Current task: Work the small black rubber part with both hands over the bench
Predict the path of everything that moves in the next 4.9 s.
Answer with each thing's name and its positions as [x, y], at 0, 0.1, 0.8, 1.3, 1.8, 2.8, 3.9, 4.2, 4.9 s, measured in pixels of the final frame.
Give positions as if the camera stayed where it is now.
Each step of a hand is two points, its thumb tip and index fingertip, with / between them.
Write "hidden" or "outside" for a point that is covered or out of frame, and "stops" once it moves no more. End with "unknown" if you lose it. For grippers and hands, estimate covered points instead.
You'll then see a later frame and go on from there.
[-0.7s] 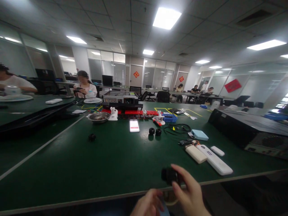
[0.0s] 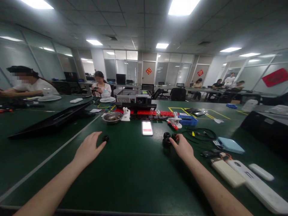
small black round fitting: [106, 139] [106, 139] [150, 157] [147, 153] [148, 151] [146, 152] [145, 153] [146, 150] [147, 153]
left hand: [106, 141]/[103, 133] [109, 138]/[104, 129] [154, 161]/[154, 143] [150, 154]/[147, 143] [143, 144]/[146, 149] [148, 151]/[145, 152] [145, 145]/[146, 154] [148, 152]/[148, 148] [147, 147]/[148, 152]
right hand: [171, 139]/[175, 138] [174, 138]/[177, 138] [162, 148]/[161, 147] [150, 148]/[150, 149] [147, 151]/[146, 149] [149, 146]/[147, 155] [148, 157]/[147, 151] [152, 147]/[150, 148] [150, 157]/[147, 144]

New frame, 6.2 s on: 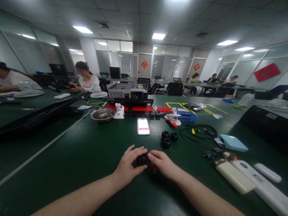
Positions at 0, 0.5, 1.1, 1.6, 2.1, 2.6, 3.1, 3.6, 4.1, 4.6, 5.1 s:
left hand: [144, 165]/[146, 152] [144, 163]/[145, 154] [144, 158]/[145, 152] [144, 163]/[145, 152] [144, 161]/[144, 150] [143, 162]/[145, 151] [144, 159]/[145, 151] [144, 165]/[146, 153] [145, 160]/[145, 154] [145, 168]/[148, 155] [146, 167]/[147, 156]
right hand: [147, 155]/[149, 161] [147, 157]/[148, 156] [146, 164]/[148, 154] [152, 148]/[152, 159] [147, 158]/[147, 153] [149, 153]/[149, 158] [148, 163]/[147, 153] [149, 153]/[152, 163] [146, 167]/[146, 152] [148, 155]/[153, 164] [149, 156]/[150, 160]

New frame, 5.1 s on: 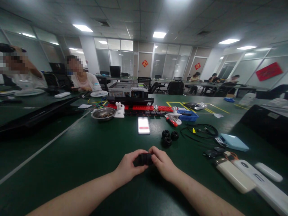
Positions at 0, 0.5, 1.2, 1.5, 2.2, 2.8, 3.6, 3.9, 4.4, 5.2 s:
left hand: [146, 166]/[148, 155] [145, 159]/[145, 151] [146, 162]/[145, 150] [144, 154]/[144, 158] [145, 157]/[146, 156] [146, 162]/[147, 152] [145, 160]/[145, 154] [147, 165]/[147, 154] [143, 153]/[142, 161] [144, 156]/[145, 158]
right hand: [150, 155]/[151, 158] [147, 157]/[148, 158] [149, 153]/[149, 158] [147, 161]/[147, 153] [148, 162]/[146, 153] [148, 156]/[149, 158] [147, 157]/[148, 154] [149, 151]/[151, 162] [145, 167]/[148, 157] [146, 159]/[148, 156]

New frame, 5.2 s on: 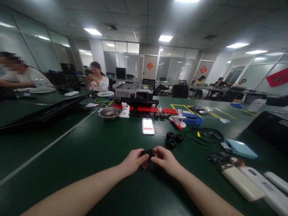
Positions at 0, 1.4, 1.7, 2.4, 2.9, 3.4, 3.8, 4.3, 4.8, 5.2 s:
left hand: [150, 155]/[150, 157] [149, 153]/[149, 154] [150, 160]/[150, 150] [149, 158]/[150, 150] [151, 163]/[151, 149] [150, 158]/[150, 152] [151, 165]/[154, 153] [149, 150]/[151, 156] [150, 158]/[150, 148] [149, 149]/[150, 154]
right hand: [151, 158]/[153, 156] [152, 159]/[150, 148] [154, 150]/[155, 160] [151, 162]/[150, 152] [154, 154]/[154, 159] [151, 166]/[150, 150] [156, 152]/[158, 162] [152, 162]/[151, 152] [153, 155]/[153, 153] [153, 159]/[150, 148]

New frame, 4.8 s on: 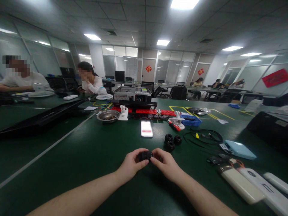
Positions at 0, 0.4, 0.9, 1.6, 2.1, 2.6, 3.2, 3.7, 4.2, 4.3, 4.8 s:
left hand: [148, 161]/[148, 151] [147, 152]/[149, 157] [150, 163]/[150, 158] [149, 165]/[149, 156] [147, 154]/[147, 158] [147, 158]/[148, 156] [148, 157]/[147, 156] [146, 152]/[147, 157] [148, 163]/[148, 156] [149, 164]/[148, 156] [148, 160]/[148, 158]
right hand: [151, 158]/[151, 156] [151, 162]/[148, 151] [151, 155]/[154, 164] [152, 154]/[155, 166] [150, 165]/[150, 157] [151, 157]/[152, 162] [152, 156]/[152, 161] [151, 162]/[147, 155] [152, 154]/[153, 164] [151, 155]/[154, 167] [149, 167]/[149, 158]

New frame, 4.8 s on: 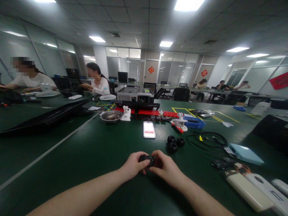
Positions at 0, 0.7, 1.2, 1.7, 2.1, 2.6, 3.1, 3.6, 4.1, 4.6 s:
left hand: [151, 161]/[150, 159] [149, 155]/[149, 160] [151, 161]/[150, 156] [150, 161]/[150, 156] [150, 159]/[150, 159] [152, 166]/[151, 157] [150, 157]/[149, 160] [150, 156]/[149, 160] [151, 163]/[151, 155] [149, 155]/[148, 161]
right hand: [152, 168]/[152, 159] [153, 163]/[150, 157] [154, 159]/[153, 161] [153, 161]/[153, 155] [153, 159]/[154, 162] [154, 157]/[155, 163] [152, 165]/[151, 155] [153, 161]/[152, 161] [154, 156]/[154, 164] [153, 164]/[149, 156]

